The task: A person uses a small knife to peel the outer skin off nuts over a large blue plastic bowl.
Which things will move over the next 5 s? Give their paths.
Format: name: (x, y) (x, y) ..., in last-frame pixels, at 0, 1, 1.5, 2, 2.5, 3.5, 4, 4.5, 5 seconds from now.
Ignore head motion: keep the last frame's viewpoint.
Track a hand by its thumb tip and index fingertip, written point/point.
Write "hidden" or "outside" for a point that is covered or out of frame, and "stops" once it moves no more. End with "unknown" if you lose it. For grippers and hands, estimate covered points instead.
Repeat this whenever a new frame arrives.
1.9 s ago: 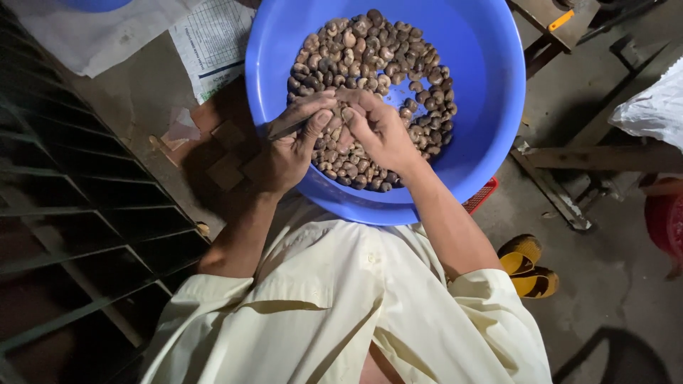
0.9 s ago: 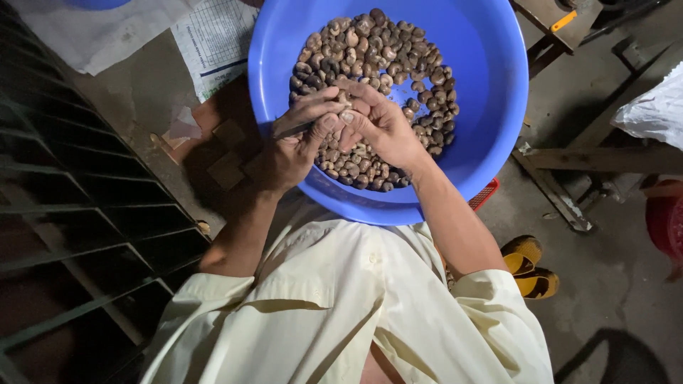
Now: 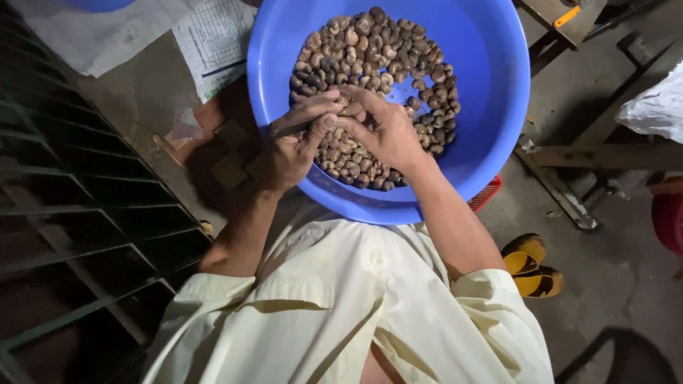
small knife: (293, 128) (297, 129) (305, 130) (310, 132) (311, 135) (301, 133) (304, 134) (296, 128) (295, 129)
brown cashew nut: (346, 105) (375, 109) hidden hidden hidden hidden hidden hidden hidden
left hand: (334, 114)/(341, 105) (337, 117)/(346, 109) (347, 119)/(353, 114) (350, 120)/(358, 113) (350, 127)/(356, 124) (338, 115)/(343, 102) stops
right hand: (337, 121)/(341, 92) (371, 114)/(375, 101) (479, 206)/(482, 208) (505, 202)/(509, 196) (430, 94)/(431, 84) (357, 91)/(351, 78) (342, 118)/(338, 86) stops

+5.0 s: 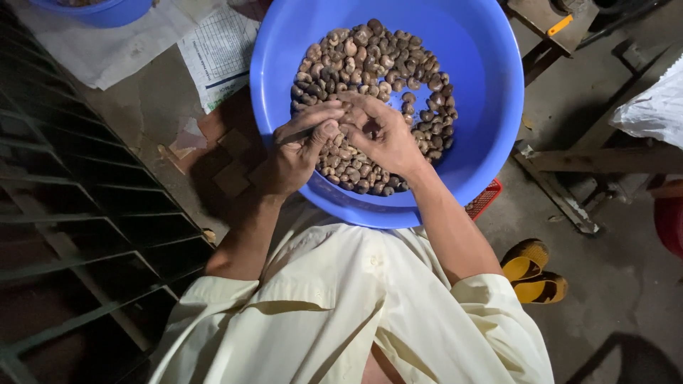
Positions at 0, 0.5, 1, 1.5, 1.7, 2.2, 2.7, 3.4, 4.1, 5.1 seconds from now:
right hand: (346, 125)/(344, 94) (345, 125)/(338, 97) (346, 122)/(339, 101) (354, 131)/(337, 106) (345, 124)/(338, 93) (340, 128)/(342, 107) (339, 126)/(343, 111) (341, 127)/(347, 105) (413, 118)/(418, 110) (548, 189)/(550, 186)

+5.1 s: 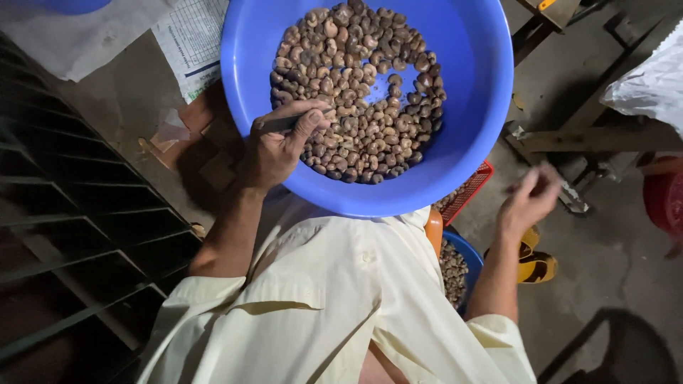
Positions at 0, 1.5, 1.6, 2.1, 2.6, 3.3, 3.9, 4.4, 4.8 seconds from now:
small knife: (281, 124) (283, 131) (274, 127) (273, 129) (265, 129) (270, 128) stops
brown cashew nut: hidden hidden (369, 75) (329, 93) (328, 99) stops
left hand: (318, 111)/(329, 105) (317, 118)/(327, 110) (305, 118)/(316, 100) (311, 112)/(320, 99) (305, 111)/(316, 100) (310, 119)/(318, 107) stops
right hand: (533, 172)/(536, 168) (381, 77)/(381, 70) (367, 76)/(368, 83) (338, 100)/(324, 75) (327, 116)/(325, 83) (326, 116)/(325, 81) (317, 119)/(319, 81) (319, 117)/(321, 87) (314, 116)/(319, 86)

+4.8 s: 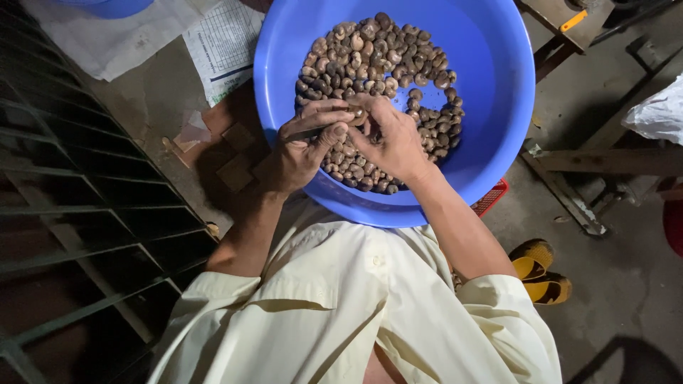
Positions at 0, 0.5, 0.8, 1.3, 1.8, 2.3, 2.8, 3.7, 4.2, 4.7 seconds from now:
right hand: (344, 125)/(352, 97) (343, 129)/(351, 100) (345, 129)/(351, 100) (345, 128)/(350, 95) (344, 129)/(354, 100) (355, 123)/(363, 96) (363, 115)/(364, 97) (356, 121)/(357, 90) stops

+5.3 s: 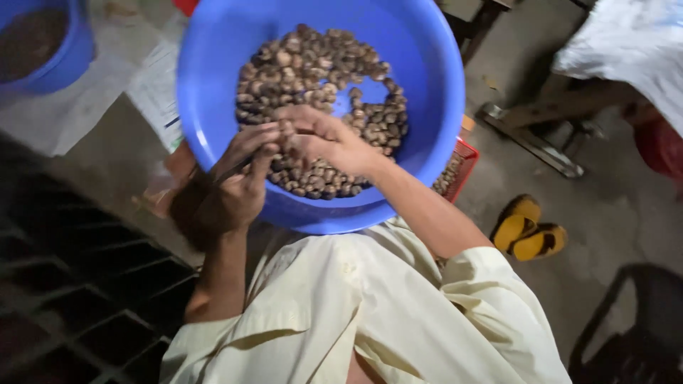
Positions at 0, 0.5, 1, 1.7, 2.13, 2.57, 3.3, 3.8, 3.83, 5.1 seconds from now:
left hand: (273, 144)/(275, 135) (276, 145)/(276, 134) (274, 148)/(280, 138) (270, 143)/(278, 133) (282, 144)/(290, 140) (283, 145)/(291, 139) (281, 149)/(290, 142) (282, 148)/(293, 140) (281, 148)/(293, 140) (260, 145)/(267, 133)
right hand: (295, 143)/(276, 117) (298, 141)/(278, 130) (296, 135)/(277, 117) (336, 123)/(337, 100) (458, 202)/(458, 206) (444, 243)/(451, 242) (373, 104)/(375, 82) (364, 110)/(370, 90) (361, 109)/(368, 87) (276, 150)/(265, 122)

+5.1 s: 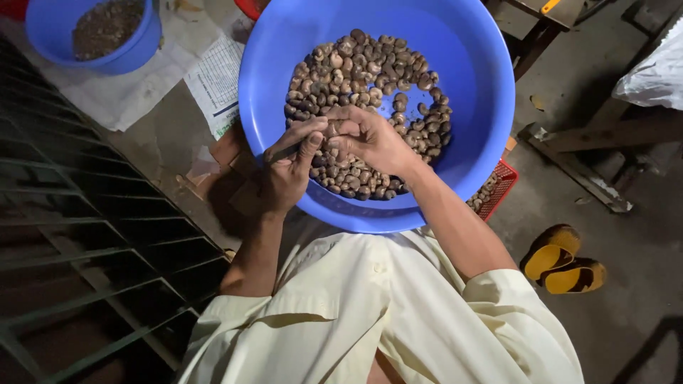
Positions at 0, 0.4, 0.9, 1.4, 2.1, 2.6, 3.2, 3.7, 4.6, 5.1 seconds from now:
right hand: (330, 141)/(323, 114) (335, 142)/(325, 115) (334, 135)/(322, 108) (335, 140)/(326, 120) (339, 134)/(336, 126) (334, 139)/(347, 141) (333, 137)/(327, 123) (331, 136)/(320, 119) (343, 140)/(326, 112) (341, 137)/(325, 114)

